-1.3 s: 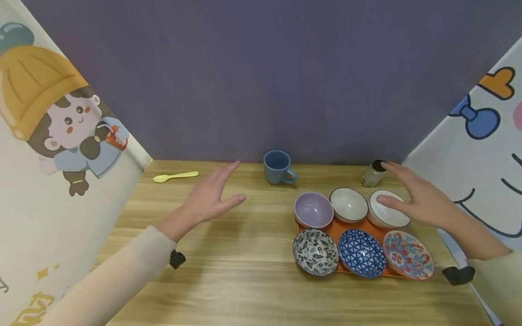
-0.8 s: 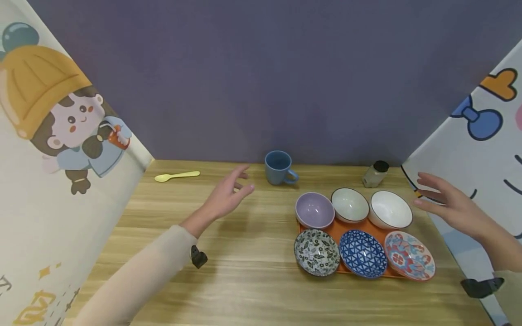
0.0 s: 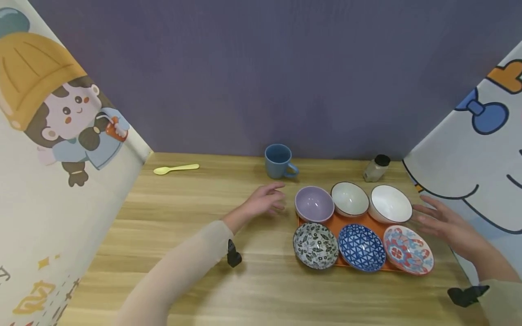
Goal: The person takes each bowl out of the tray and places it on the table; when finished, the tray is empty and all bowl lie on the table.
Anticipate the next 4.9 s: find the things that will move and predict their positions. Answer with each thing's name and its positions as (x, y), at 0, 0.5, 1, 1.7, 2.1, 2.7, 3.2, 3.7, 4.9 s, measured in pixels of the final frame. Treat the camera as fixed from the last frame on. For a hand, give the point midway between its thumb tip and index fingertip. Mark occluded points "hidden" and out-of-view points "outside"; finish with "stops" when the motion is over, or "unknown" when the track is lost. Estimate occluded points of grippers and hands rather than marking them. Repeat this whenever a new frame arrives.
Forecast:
purple bowl: (315, 205) (315, 205) (315, 205) (314, 204) (314, 204) (313, 203) (313, 203) (307, 197) (241, 192)
white bowl with dark rim: (391, 205) (391, 205) (391, 205) (391, 205) (391, 205) (387, 205) (387, 205) (380, 206) (374, 205)
left hand: (287, 190) (298, 197) (302, 199) (304, 199) (303, 199) (301, 199) (299, 197) (294, 192) (227, 193)
right hand: (425, 205) (421, 213) (419, 216) (417, 217) (417, 217) (414, 217) (413, 217) (407, 216) (403, 210)

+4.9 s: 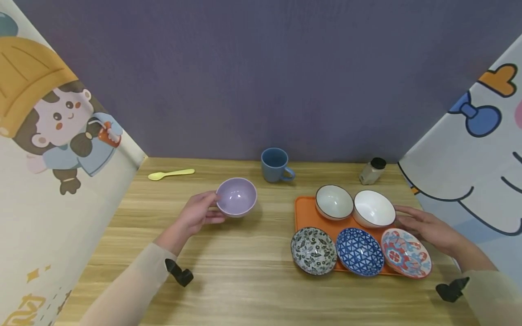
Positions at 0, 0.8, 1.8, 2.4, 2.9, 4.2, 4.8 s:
purple bowl: (237, 197) (178, 200) (151, 200) stops
left hand: (222, 198) (160, 201) (134, 206) (132, 208) (125, 202) (295, 190) (314, 192)

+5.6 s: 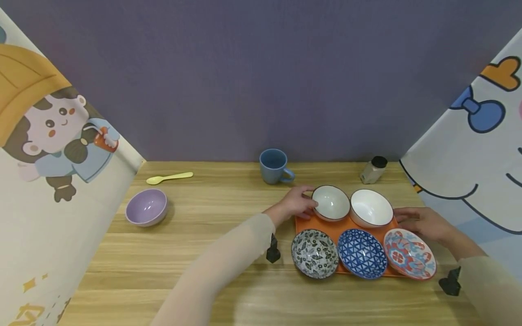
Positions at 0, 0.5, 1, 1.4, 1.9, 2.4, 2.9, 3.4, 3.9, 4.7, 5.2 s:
pale gray bowl with dark rim: (331, 204) (330, 204) (331, 204) (330, 203) (327, 203) (312, 196) (280, 187) (231, 192) (205, 197) (191, 206) (192, 205)
left hand: (320, 197) (321, 199) (322, 202) (321, 199) (316, 196) (297, 189) (266, 184) (215, 191) (188, 201) (174, 212) (175, 211)

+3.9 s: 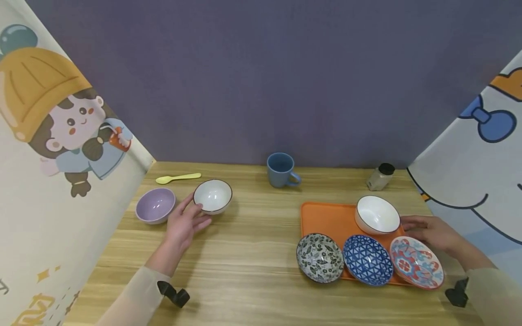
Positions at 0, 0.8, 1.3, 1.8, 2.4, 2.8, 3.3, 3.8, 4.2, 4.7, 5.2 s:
pale gray bowl with dark rim: (213, 197) (199, 206) stops
left hand: (197, 200) (183, 211) (183, 210) (184, 213) (202, 224) (237, 205) (284, 193) (313, 192) (332, 199) (343, 197) (356, 206)

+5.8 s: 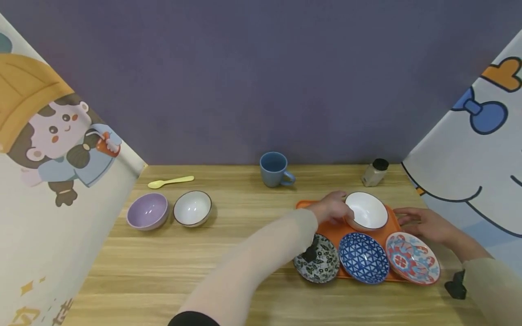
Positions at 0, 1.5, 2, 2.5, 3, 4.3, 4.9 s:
white bowl with dark rim: (365, 211) (371, 214) (371, 207) (362, 192) (323, 181) (253, 202) (246, 208)
left hand: (355, 207) (357, 206) (356, 197) (345, 184) (306, 174) (238, 205) (232, 211)

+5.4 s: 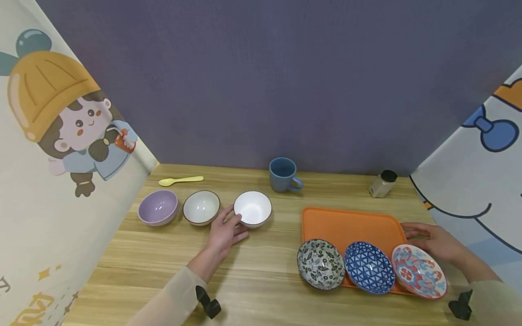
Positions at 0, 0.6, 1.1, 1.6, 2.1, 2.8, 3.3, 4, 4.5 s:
left hand: (238, 212) (238, 213) (233, 217) (248, 238) (283, 246) (310, 254) (310, 258) stops

